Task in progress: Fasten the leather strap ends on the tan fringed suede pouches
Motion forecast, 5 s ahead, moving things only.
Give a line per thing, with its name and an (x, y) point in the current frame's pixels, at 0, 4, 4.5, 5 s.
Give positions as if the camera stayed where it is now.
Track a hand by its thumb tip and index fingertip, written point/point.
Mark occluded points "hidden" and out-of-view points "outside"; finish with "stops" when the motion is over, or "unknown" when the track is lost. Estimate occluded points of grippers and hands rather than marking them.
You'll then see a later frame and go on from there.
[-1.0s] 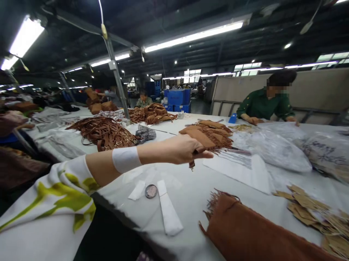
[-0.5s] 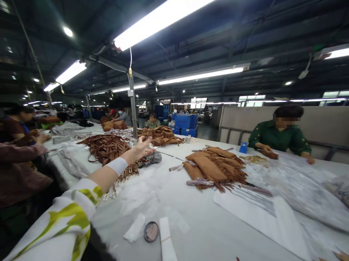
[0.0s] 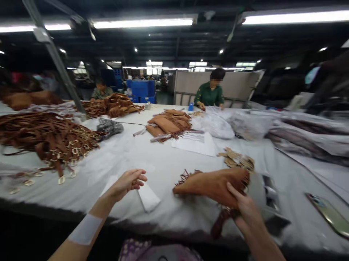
tan fringed suede pouch: (213, 186) hidden (184, 172) hidden

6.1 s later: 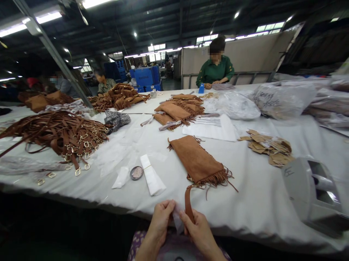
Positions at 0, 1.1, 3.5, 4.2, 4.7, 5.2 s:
tan fringed suede pouch: (197, 159) (196, 159) (171, 137) (184, 151) (193, 161) (193, 160)
long translucent strap sleeve: (178, 219) (180, 229) hidden hidden (178, 220) (172, 218)
left hand: (177, 200)/(176, 209) (181, 209)/(175, 222) unknown
right hand: (181, 209)/(184, 221) (186, 210)/(181, 215) unknown

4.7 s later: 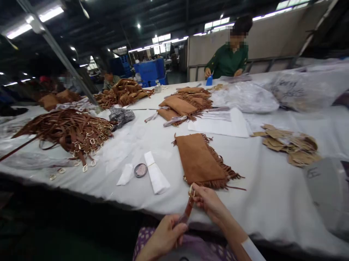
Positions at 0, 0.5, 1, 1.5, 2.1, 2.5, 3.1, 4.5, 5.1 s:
long translucent strap sleeve: (182, 222) (176, 219) (182, 214) (185, 215) (191, 203) (194, 201) (192, 199) (187, 202) (189, 200)
left hand: (188, 222)/(183, 233) (186, 205)/(184, 218) (195, 190)/(193, 199) (192, 191)/(191, 188) (193, 180)/(188, 188) (198, 183)/(192, 184) (192, 202)/(186, 205) (186, 195)/(191, 198) (186, 204)/(190, 193)
right hand: (191, 185)/(192, 191) (192, 182)/(193, 190) (194, 182)/(196, 193) (194, 181)/(197, 191) (198, 187)/(196, 195) (189, 195)/(190, 203) (195, 179)/(194, 192) (187, 188)/(190, 196) (188, 187)/(191, 197)

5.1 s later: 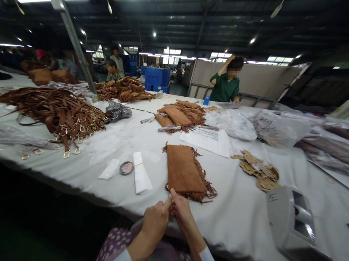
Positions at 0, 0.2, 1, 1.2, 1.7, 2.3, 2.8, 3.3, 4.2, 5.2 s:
long translucent strap sleeve: (169, 203) (168, 204) (165, 215) (167, 209) (168, 211) (167, 216) (168, 210) (171, 208) (172, 207) (175, 208)
left hand: (165, 206)/(171, 197) (163, 212)/(169, 200) (171, 203)/(169, 211) (171, 209)/(167, 218) (171, 212)/(166, 224) (173, 213)/(170, 217) (173, 208)/(173, 215) (171, 212)/(173, 218) (169, 210)/(170, 205) (175, 211)/(171, 210)
right hand: (170, 190)/(171, 200) (169, 192)/(171, 201) (172, 191)/(171, 202) (195, 198)/(193, 207) (322, 245)/(313, 248) (307, 260)/outside (195, 221)/(194, 230) (171, 207)/(175, 219) (172, 205)/(174, 214) (175, 203)/(175, 202)

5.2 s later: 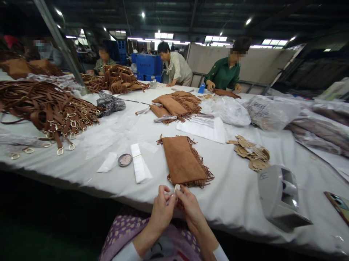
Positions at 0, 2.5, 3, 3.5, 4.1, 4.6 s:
long translucent strap sleeve: (176, 193) hidden hidden hidden hidden (184, 236)
small translucent plastic sleeve: hidden (164, 191) (169, 205) (168, 204) (169, 202) (162, 213)
left hand: (176, 196)/(173, 195) (168, 178)/(167, 185) (172, 187)/(170, 197) (171, 187)/(171, 200) (174, 193)/(169, 198) (166, 211)/(161, 213)
right hand: (176, 188)/(176, 187) (181, 189)/(177, 190) (174, 191)/(175, 203) (175, 191)/(175, 204) (174, 193)/(175, 202) (179, 189)/(178, 191)

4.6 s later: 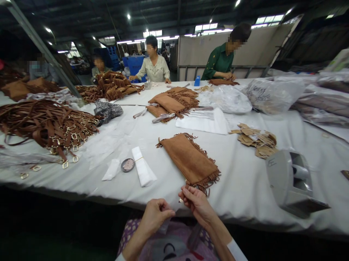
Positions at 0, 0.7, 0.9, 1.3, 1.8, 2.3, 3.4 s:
small translucent plastic sleeve: (169, 214) (170, 219) (171, 218) (171, 222) (174, 213) (170, 220) (177, 215)
left hand: (173, 212)/(169, 214) (176, 215)/(174, 216) (179, 208)/(178, 213) (180, 214)/(176, 213) (179, 200)/(178, 203) (174, 210)/(171, 212) (179, 201)/(179, 211)
right hand: (183, 188)/(182, 190) (180, 190)/(179, 191) (180, 189)/(179, 192) (182, 188)/(180, 194) (179, 192)/(182, 201) (184, 187)/(182, 189) (179, 188)/(178, 192)

